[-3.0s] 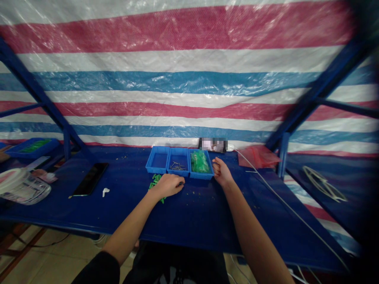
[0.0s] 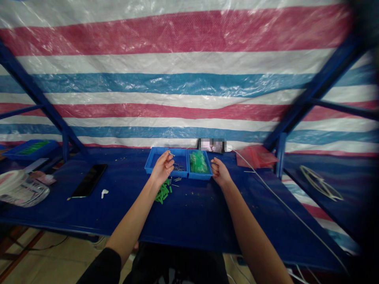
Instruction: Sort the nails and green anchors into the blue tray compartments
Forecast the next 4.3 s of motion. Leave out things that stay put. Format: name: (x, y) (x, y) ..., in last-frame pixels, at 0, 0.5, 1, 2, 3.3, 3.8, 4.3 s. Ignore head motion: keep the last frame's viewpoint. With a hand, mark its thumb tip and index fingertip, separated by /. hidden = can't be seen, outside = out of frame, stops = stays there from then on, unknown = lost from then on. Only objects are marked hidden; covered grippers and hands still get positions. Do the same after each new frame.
metal nail: (175, 185) (175, 185) (175, 185) (176, 186) (179, 160) (179, 162) (178, 167)
left hand: (169, 152)/(169, 152) (174, 155)/(173, 156) (182, 170)/(182, 170) (172, 185)/(174, 186) (176, 163)/(176, 164) (176, 165)/(176, 166) (176, 168)/(175, 168)

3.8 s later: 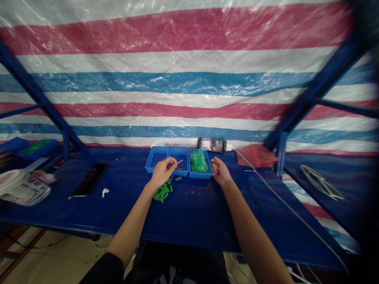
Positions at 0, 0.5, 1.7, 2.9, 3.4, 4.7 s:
metal nail: hidden hidden hidden (180, 180) (179, 183) (178, 166)
left hand: (177, 164)/(177, 165) (176, 168)/(176, 168) (178, 182)/(176, 181) (178, 183)/(177, 184) (175, 182)/(176, 183) (176, 166)/(176, 167)

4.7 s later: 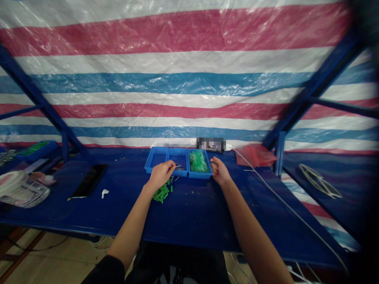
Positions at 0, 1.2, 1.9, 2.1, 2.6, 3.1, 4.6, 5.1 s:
metal nail: (176, 179) (177, 178) (178, 179) (178, 181) (181, 182) (180, 166) hidden hidden
left hand: (175, 166)/(175, 167) (174, 182)/(174, 182) (175, 180)/(174, 182) (173, 180)/(174, 182) (177, 181)/(176, 183) (178, 168)/(177, 170) (171, 182)/(171, 182) (170, 182)/(171, 182)

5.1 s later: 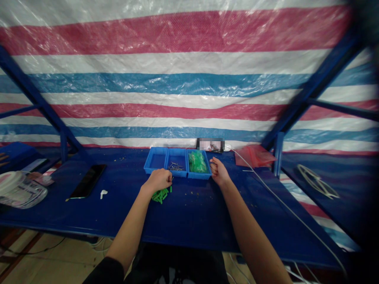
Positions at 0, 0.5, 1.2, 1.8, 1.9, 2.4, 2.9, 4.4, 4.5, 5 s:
metal nail: hidden hidden hidden (176, 181) (179, 182) (178, 161) (177, 167) hidden hidden hidden
left hand: (170, 183)/(170, 183) (170, 181)/(170, 182) (170, 181)/(170, 181) (172, 182)/(172, 184) (175, 183)/(175, 184) (175, 163)/(175, 163) (175, 167)/(175, 167) (169, 184)/(168, 183) stops

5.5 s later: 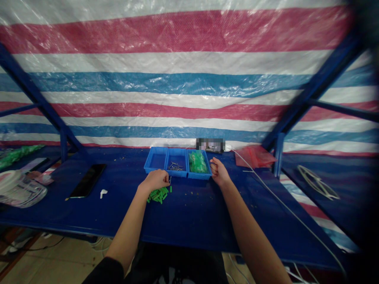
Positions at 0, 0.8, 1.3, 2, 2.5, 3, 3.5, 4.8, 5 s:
metal nail: (171, 180) (175, 181) (180, 169) (179, 163) hidden hidden hidden hidden hidden
left hand: (169, 184)/(167, 183) (174, 184)/(173, 186) (180, 170)/(178, 171) (177, 164)/(178, 162) (180, 174)/(180, 173) (168, 184)/(169, 182) (166, 183)/(169, 183) (176, 188)/(178, 186) (176, 187)/(177, 188)

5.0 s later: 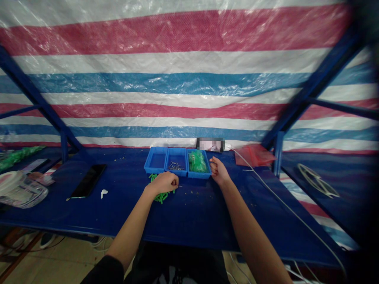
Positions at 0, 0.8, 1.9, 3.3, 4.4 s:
pile of green anchors: (160, 193) (160, 193) (158, 191) (178, 187) (173, 188)
metal nail: (179, 186) (180, 164) hidden hidden hidden
left hand: (176, 186)/(177, 187) (179, 164)/(178, 163) (159, 207)/(158, 177) (178, 195)/(178, 188) (172, 161)/(173, 159)

